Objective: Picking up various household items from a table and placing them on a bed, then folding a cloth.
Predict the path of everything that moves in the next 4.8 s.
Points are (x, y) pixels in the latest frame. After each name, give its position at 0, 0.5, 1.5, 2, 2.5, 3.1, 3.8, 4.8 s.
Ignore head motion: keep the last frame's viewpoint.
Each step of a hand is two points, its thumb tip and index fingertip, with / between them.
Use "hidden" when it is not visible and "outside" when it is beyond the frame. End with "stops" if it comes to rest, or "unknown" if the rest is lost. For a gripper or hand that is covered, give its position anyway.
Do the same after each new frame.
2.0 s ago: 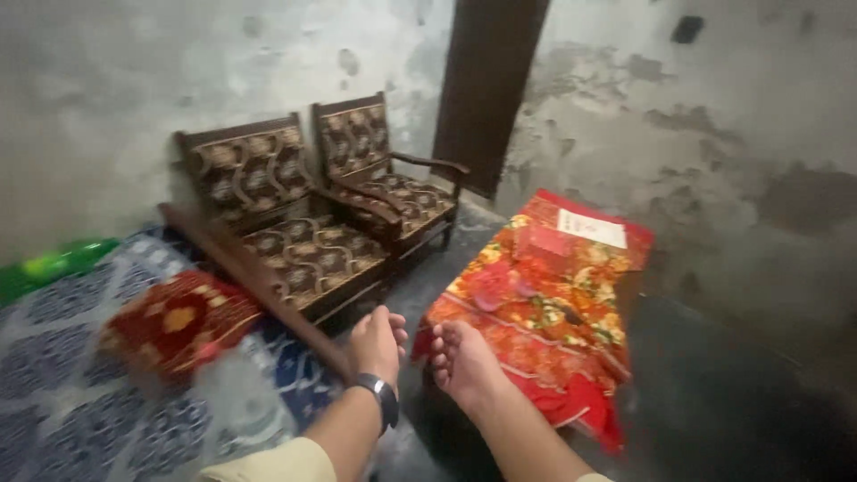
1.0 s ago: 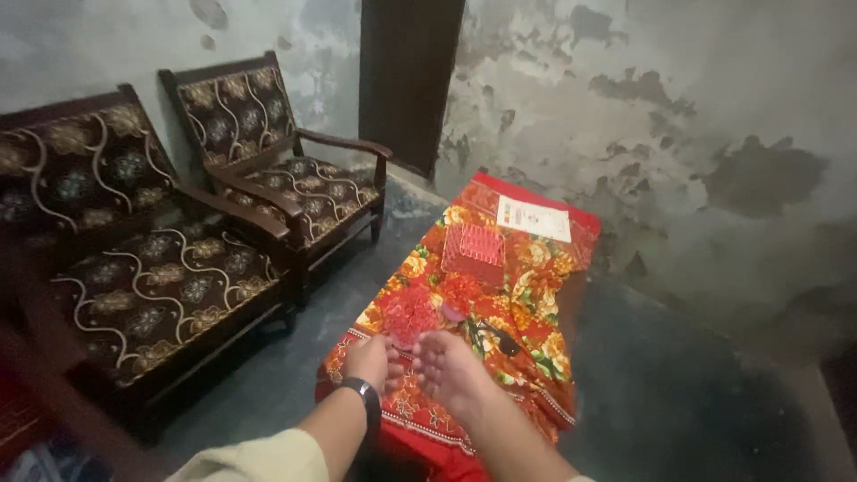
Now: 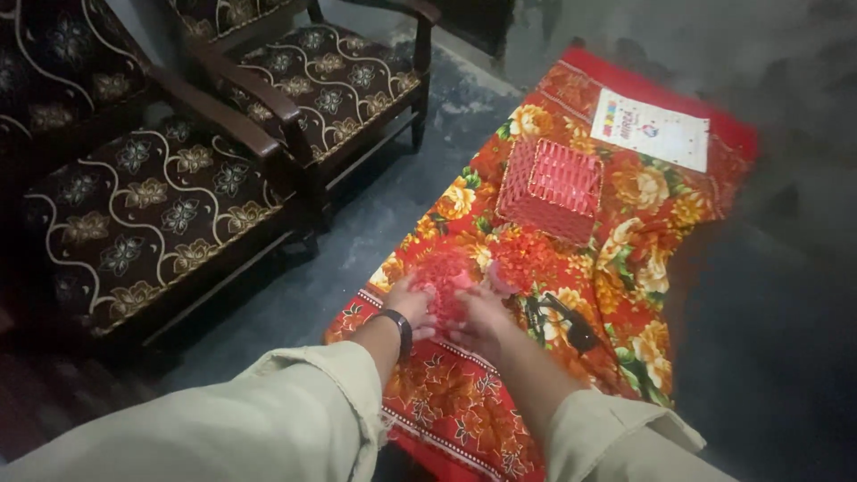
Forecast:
pink artificial flowers in pink pot: (446, 278) (445, 297) (443, 293) (399, 279) outside hidden hidden hidden
left hand: (431, 292)/(416, 273) (423, 301)/(415, 290) (434, 303)/(436, 306) (387, 296)/(392, 299) (25, 418)/(64, 394) outside unknown
right hand: (459, 295)/(462, 287) (463, 323)/(461, 323) (458, 315)/(450, 313) (424, 299)/(397, 291) (27, 413)/outside unknown

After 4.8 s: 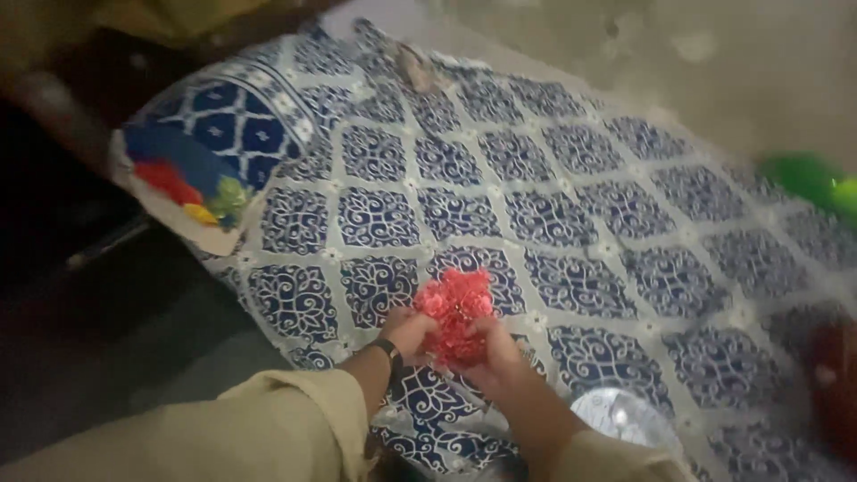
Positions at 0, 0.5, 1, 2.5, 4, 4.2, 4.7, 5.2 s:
pink artificial flowers in pink pot: (455, 315) (471, 311) (507, 289) stops
left hand: (435, 328)/(437, 325) (453, 320)/(457, 318) (602, 178)/(601, 210) unknown
right hand: (470, 331)/(446, 309) (507, 334)/(493, 334) (691, 253)/(673, 297) unknown

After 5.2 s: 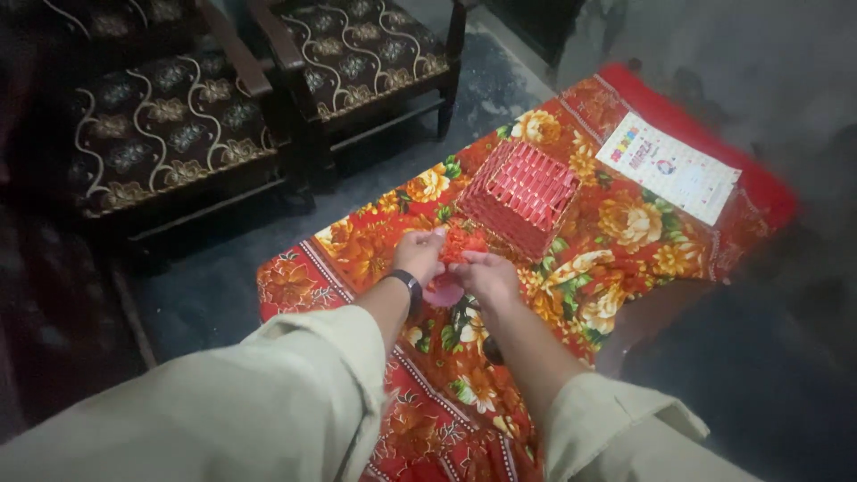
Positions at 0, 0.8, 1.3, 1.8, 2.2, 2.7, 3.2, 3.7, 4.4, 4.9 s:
orange artificial flowers in pink pot: (455, 257) (198, 279) outside hidden hidden hidden hidden hidden outside outside
left hand: (439, 228)/(440, 241) (196, 259)/(199, 273) outside outside unknown
right hand: (453, 266)/(460, 256) (245, 254)/(246, 271) outside unknown

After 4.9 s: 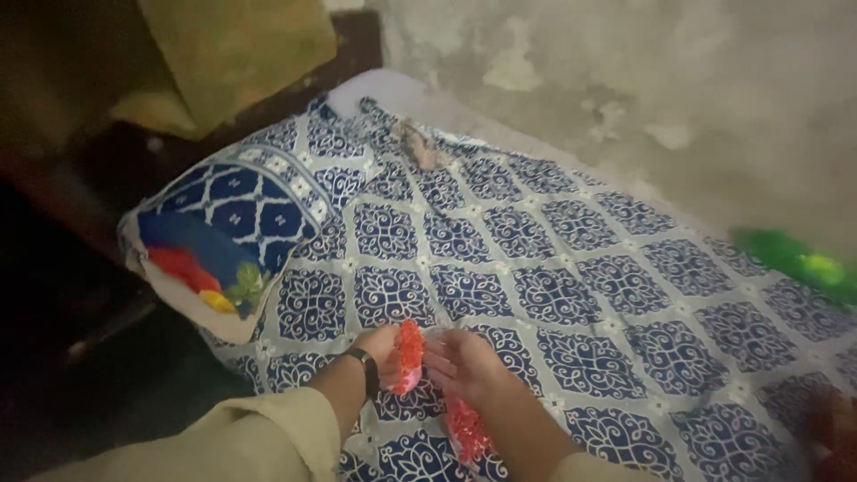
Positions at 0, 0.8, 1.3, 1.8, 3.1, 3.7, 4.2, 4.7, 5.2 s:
orange artificial flowers in pink pot: (407, 355) (430, 328) stops
left hand: (405, 331)/(422, 335) outside outside unknown
right hand: (445, 338)/(434, 341) outside unknown

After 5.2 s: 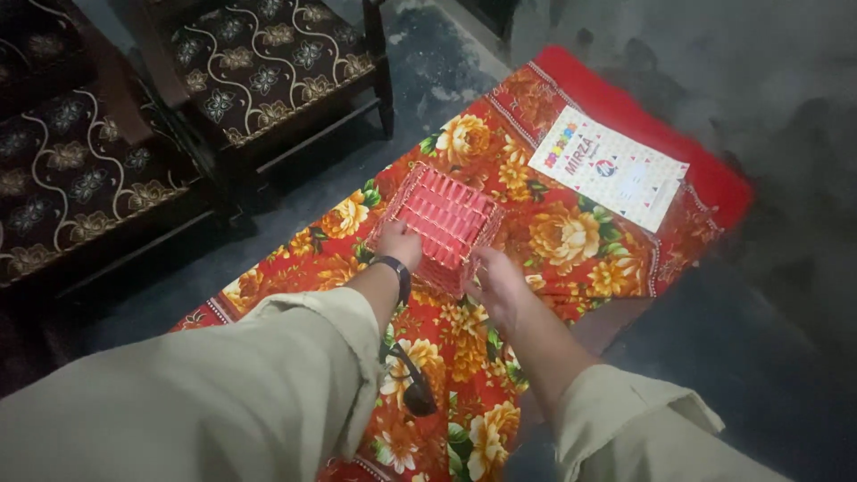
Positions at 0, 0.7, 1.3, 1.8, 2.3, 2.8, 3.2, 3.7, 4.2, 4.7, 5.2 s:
red woven basket with gold handles: (439, 225) (446, 241) (379, 243) (71, 466) outside hidden hidden hidden hidden hidden hidden
left hand: (413, 236)/(414, 237) (418, 226)/(416, 216) (341, 276)/(324, 252) outside outside unknown
right hand: (476, 248)/(469, 244) (478, 259)/(484, 276) (418, 275)/(372, 296) (109, 414)/(154, 411) outside unknown

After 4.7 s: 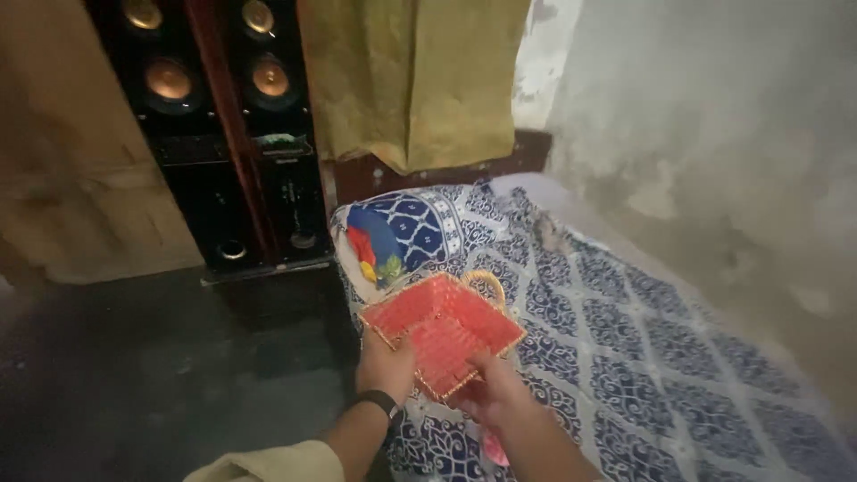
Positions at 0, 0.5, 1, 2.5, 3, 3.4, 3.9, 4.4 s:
red woven basket with gold handles: (442, 331) (426, 293) (415, 298) (374, 281) hidden hidden hidden hidden
left hand: (408, 334)/(381, 313) (389, 304)/(383, 297) (395, 309)/(384, 297) (511, 337)/(488, 353) outside unknown
right hand: (472, 354)/(463, 348) (447, 318)/(441, 320) (431, 316)/(422, 320) (533, 401)/(514, 413) outside unknown

